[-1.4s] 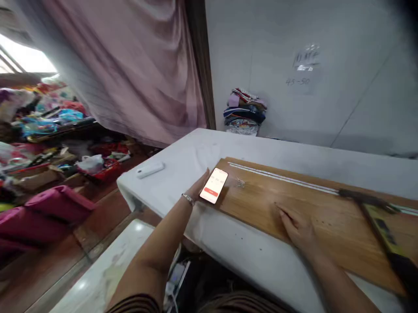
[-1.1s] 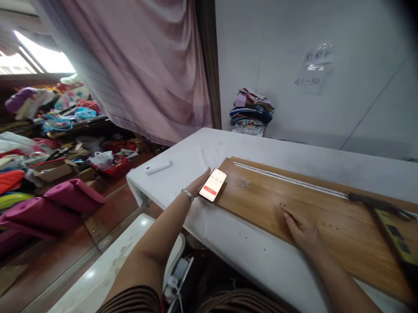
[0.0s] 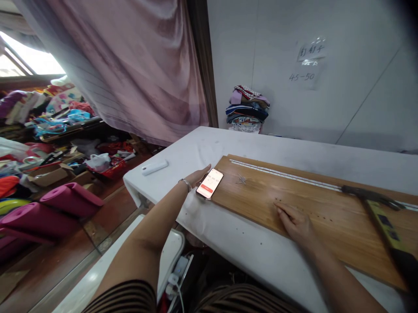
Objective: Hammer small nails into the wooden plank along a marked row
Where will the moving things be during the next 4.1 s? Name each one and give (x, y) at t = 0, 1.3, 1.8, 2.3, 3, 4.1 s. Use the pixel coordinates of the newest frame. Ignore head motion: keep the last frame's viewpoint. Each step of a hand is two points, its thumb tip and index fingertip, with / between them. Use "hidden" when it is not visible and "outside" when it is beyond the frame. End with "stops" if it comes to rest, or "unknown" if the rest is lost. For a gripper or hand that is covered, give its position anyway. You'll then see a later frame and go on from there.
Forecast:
smartphone with lit screen: (210, 183) (213, 185) (215, 184) (218, 184) stops
left hand: (213, 164)/(216, 178) (211, 167)/(211, 179) (210, 167)/(211, 179) (209, 167)/(210, 178) (217, 161)/(217, 165) unknown
right hand: (280, 210)/(271, 205) (279, 210)/(271, 206) (279, 210)/(270, 206) (272, 214)/(261, 210) (265, 220)/(256, 217) (266, 218)/(258, 215)

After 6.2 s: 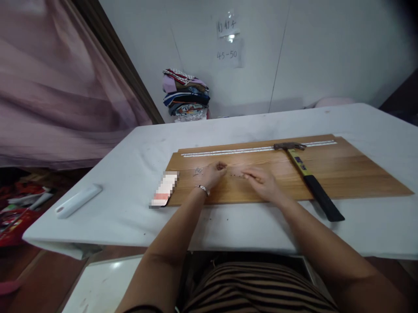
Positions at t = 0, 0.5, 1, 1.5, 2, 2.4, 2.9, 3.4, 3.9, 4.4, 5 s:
claw hammer with yellow and black handle: (306, 176) (302, 176) (306, 174) (299, 183) (276, 193) (284, 184) (270, 197) (262, 189) (264, 196) stops
small metal nail: (227, 166) (229, 171) (232, 172) (232, 170) (232, 170) (233, 172) (233, 175) stops
left hand: (224, 170)/(225, 168) (229, 174)/(231, 172) (229, 175)/(233, 172) (229, 175)/(233, 167) (229, 175)/(232, 165) (231, 176)/(233, 168) (233, 176)/(233, 176) stops
right hand: (247, 176)/(239, 175) (290, 174)/(289, 166) (298, 171)/(300, 162) (289, 177)/(292, 161) (265, 186)/(266, 184) (274, 175)/(274, 166) (257, 183)/(257, 180) (246, 172)/(242, 168) (248, 182)/(241, 171) stops

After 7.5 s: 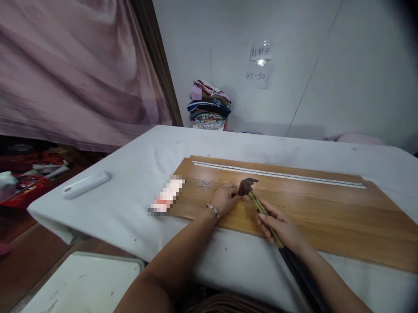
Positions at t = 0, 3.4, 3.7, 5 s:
claw hammer with yellow and black handle: (274, 235) hidden (272, 236) (262, 222)

